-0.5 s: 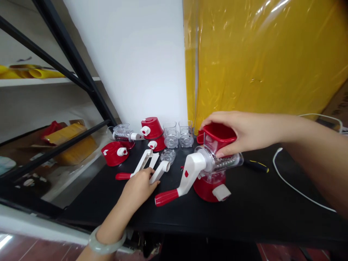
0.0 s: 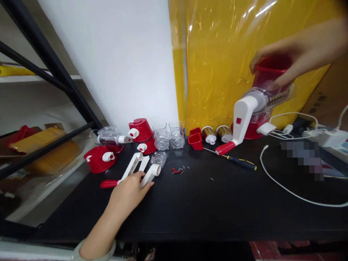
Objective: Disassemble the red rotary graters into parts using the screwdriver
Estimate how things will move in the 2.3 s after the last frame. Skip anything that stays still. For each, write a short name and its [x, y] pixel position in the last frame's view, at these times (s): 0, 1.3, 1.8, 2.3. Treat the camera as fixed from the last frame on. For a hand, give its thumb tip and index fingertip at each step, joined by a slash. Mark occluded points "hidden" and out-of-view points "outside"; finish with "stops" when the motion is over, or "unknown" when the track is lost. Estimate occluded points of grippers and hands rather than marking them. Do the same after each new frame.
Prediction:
white crank handle with red grip: [148, 178] [148, 175] [147, 169] [156, 152]
left hand: [151, 182]/[145, 179] [150, 176]/[146, 183] [151, 167]/[147, 172] [165, 155]/[161, 151]

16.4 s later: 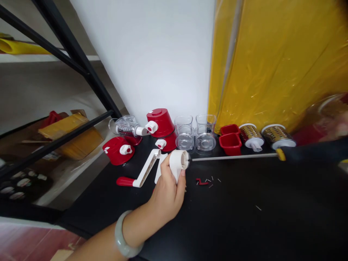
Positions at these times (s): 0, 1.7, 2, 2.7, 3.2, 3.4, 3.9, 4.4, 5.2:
white crank handle with red grip: [175, 168] [179, 169] [192, 173] [183, 170] stops
left hand: [182, 173]/[176, 154] [184, 174]/[177, 153] [187, 178]/[200, 161] [185, 173]/[185, 155] [187, 178]/[186, 157] stops

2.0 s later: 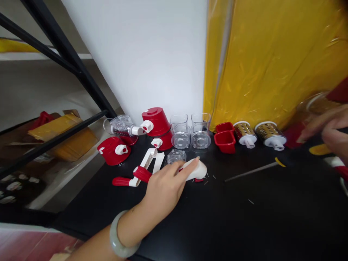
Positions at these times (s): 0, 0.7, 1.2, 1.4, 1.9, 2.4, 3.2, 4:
white crank handle with red grip: [188, 170] [178, 167] [179, 170] [180, 169] [181, 169] [180, 168] stops
left hand: [183, 176]/[195, 159] [181, 171]/[180, 153] [182, 175]/[181, 155] stops

